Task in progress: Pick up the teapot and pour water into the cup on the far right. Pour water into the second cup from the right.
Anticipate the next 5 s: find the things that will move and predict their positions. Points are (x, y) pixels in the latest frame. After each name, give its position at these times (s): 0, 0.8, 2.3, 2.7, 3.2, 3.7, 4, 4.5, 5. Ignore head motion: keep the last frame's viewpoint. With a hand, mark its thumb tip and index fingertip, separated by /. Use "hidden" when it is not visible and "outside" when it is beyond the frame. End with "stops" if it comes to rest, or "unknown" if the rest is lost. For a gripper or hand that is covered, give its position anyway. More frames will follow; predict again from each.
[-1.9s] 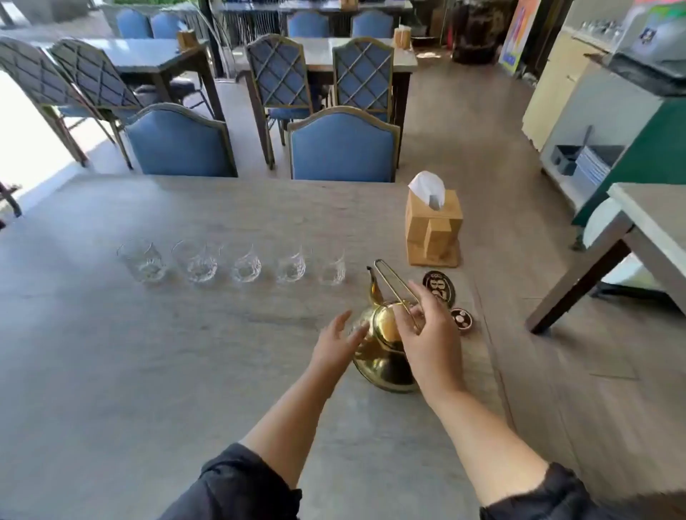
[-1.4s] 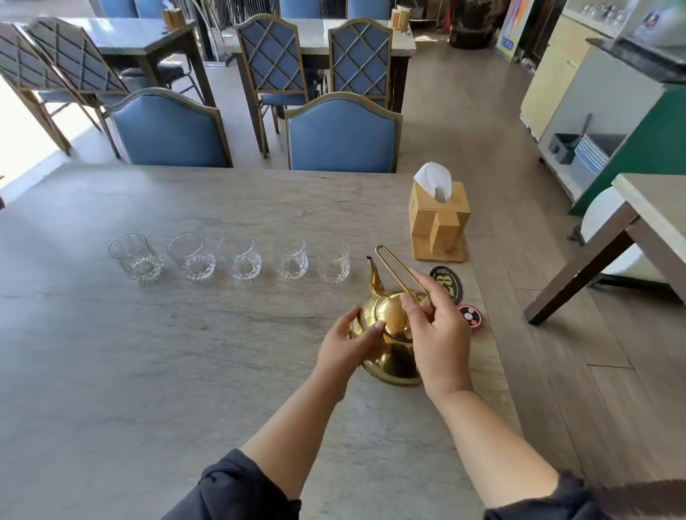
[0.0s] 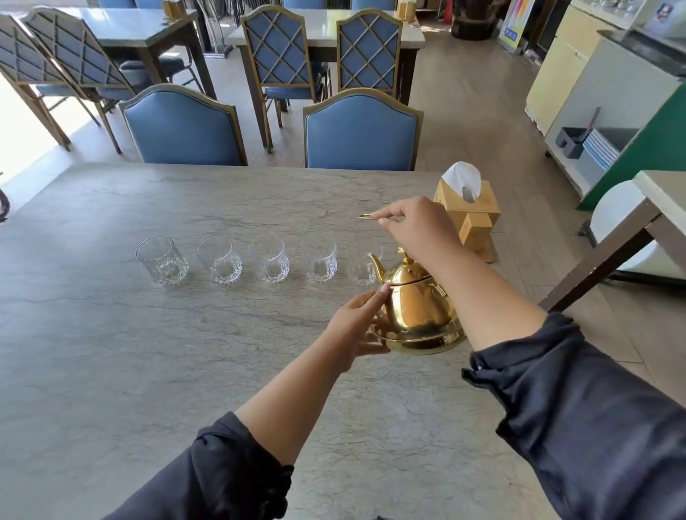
gold metal teapot: (417, 307) (421, 306) (414, 314) (379, 315) (357, 300) (355, 298) (356, 302) stops
left hand: (390, 289)/(388, 296) (392, 290)/(390, 299) (391, 300)/(377, 302) (349, 299)/(340, 292) (319, 287)/(323, 287) (316, 286)/(320, 288) (317, 288)/(324, 291) stops
right hand: (382, 213)/(375, 209) (382, 212)/(375, 210) (390, 229)/(381, 222) (359, 227)/(352, 216) (322, 206)/(313, 200) (314, 206)/(309, 203) stops

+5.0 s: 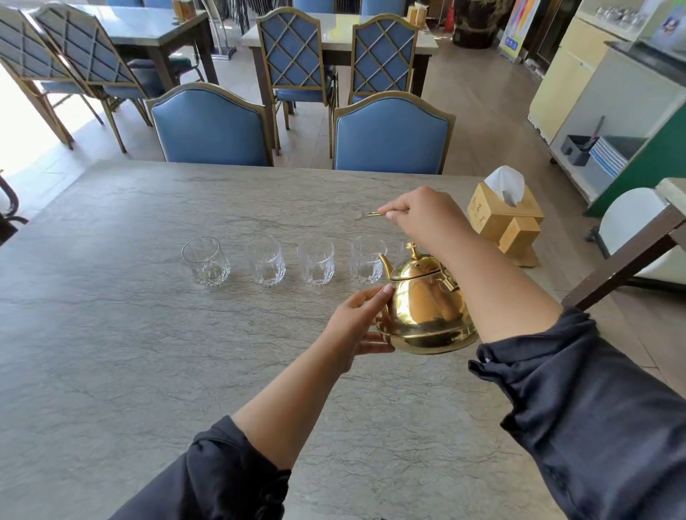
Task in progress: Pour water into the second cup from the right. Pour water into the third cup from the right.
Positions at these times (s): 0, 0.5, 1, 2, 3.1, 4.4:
gold metal teapot: (427, 306) (428, 304) (426, 303) (403, 312) (368, 286) (369, 289)
left hand: (393, 291)/(390, 296) (393, 288)/(391, 295) (391, 288)/(391, 295) (373, 299)/(360, 291) (331, 279)/(335, 281) (331, 284)/(335, 289)
right hand: (390, 208)/(382, 204) (389, 206)/(380, 204) (386, 204)/(379, 202) (386, 222)/(369, 208) (327, 192)/(310, 192) (326, 196)/(309, 196)

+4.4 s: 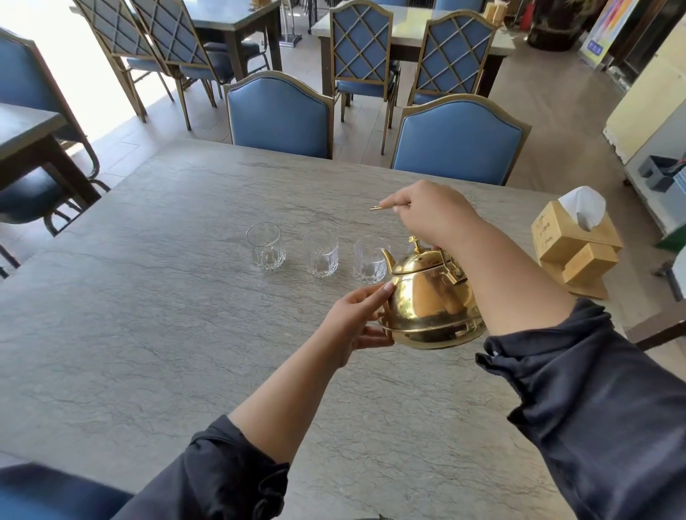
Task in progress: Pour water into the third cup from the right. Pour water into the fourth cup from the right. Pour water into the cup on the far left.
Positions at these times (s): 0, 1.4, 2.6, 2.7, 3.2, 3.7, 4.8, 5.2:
gold metal teapot: (431, 299) (424, 310) (366, 283) (366, 283) (367, 285) (364, 284) (365, 283) (366, 295)
left hand: (393, 289)/(392, 293) (389, 296)/(385, 291) (327, 273)/(333, 278) (328, 273)/(334, 279) (330, 275)/(337, 282) (327, 275)/(334, 283) (328, 274)/(336, 284) (330, 284)/(335, 285)
right hand: (401, 200)/(383, 198) (409, 211)/(390, 201) (326, 189)/(319, 192) (326, 188)/(319, 192) (325, 194)/(319, 198) (320, 191)/(314, 196) (320, 190)/(313, 195) (331, 200)/(323, 204)

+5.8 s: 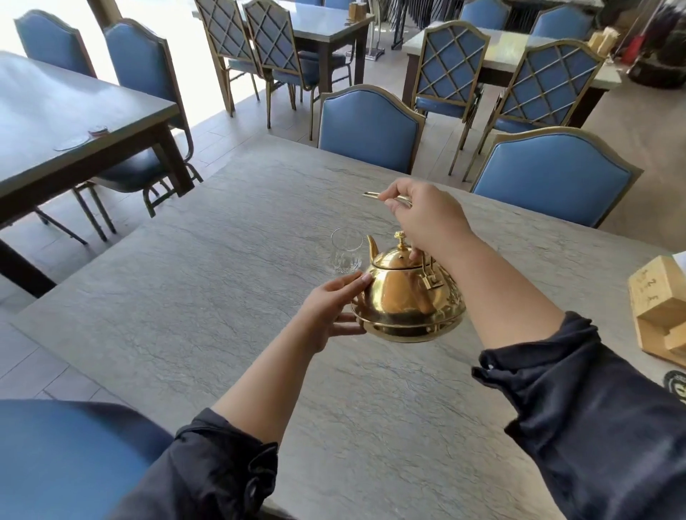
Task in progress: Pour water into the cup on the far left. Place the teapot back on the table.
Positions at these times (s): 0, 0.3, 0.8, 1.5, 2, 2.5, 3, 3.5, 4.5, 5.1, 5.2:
gold metal teapot: (407, 295) (390, 278) (392, 278) (397, 275) (397, 274) (397, 271) (397, 270) (397, 271) (418, 338) (649, 447) (673, 459)
left hand: (371, 278)/(367, 277) (353, 264)/(355, 269) (353, 265)/(356, 275) (359, 262)/(362, 277) (358, 261)/(362, 277) (359, 260)/(363, 276) (359, 258)/(363, 274) (359, 259)/(363, 276) (386, 312)/(376, 305) (614, 410)/(565, 378) (645, 428)/(580, 387)
right hand: (391, 196)/(382, 197) (359, 186)/(353, 190) (354, 190)/(351, 195) (357, 187)/(353, 193) (354, 186)/(351, 191) (353, 182)/(350, 188) (352, 178)/(349, 183) (352, 179)/(349, 185) (432, 260)/(433, 254) outside outside

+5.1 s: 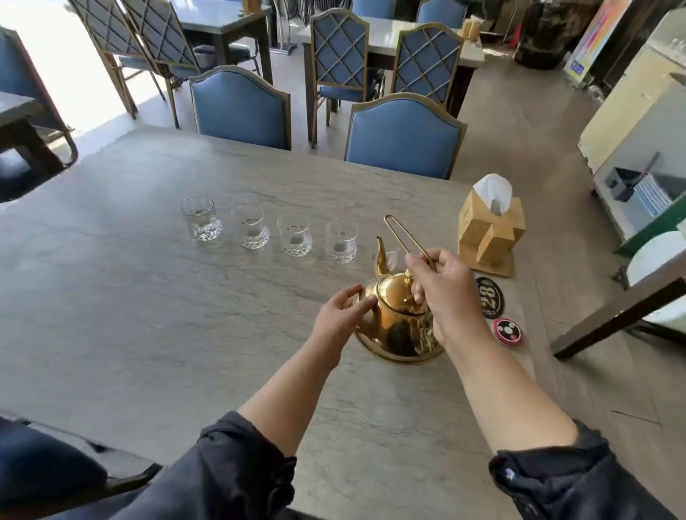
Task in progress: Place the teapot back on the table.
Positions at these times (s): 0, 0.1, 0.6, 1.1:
gold metal teapot: (399, 317) (417, 323) (432, 333) (432, 336)
left hand: (380, 297)/(365, 287) (399, 305)/(379, 292) (415, 321)/(394, 304) (401, 326)/(391, 312)
right hand: (407, 254)/(414, 265) (426, 260)/(434, 274) (445, 278)/(453, 297) (461, 278)/(448, 297)

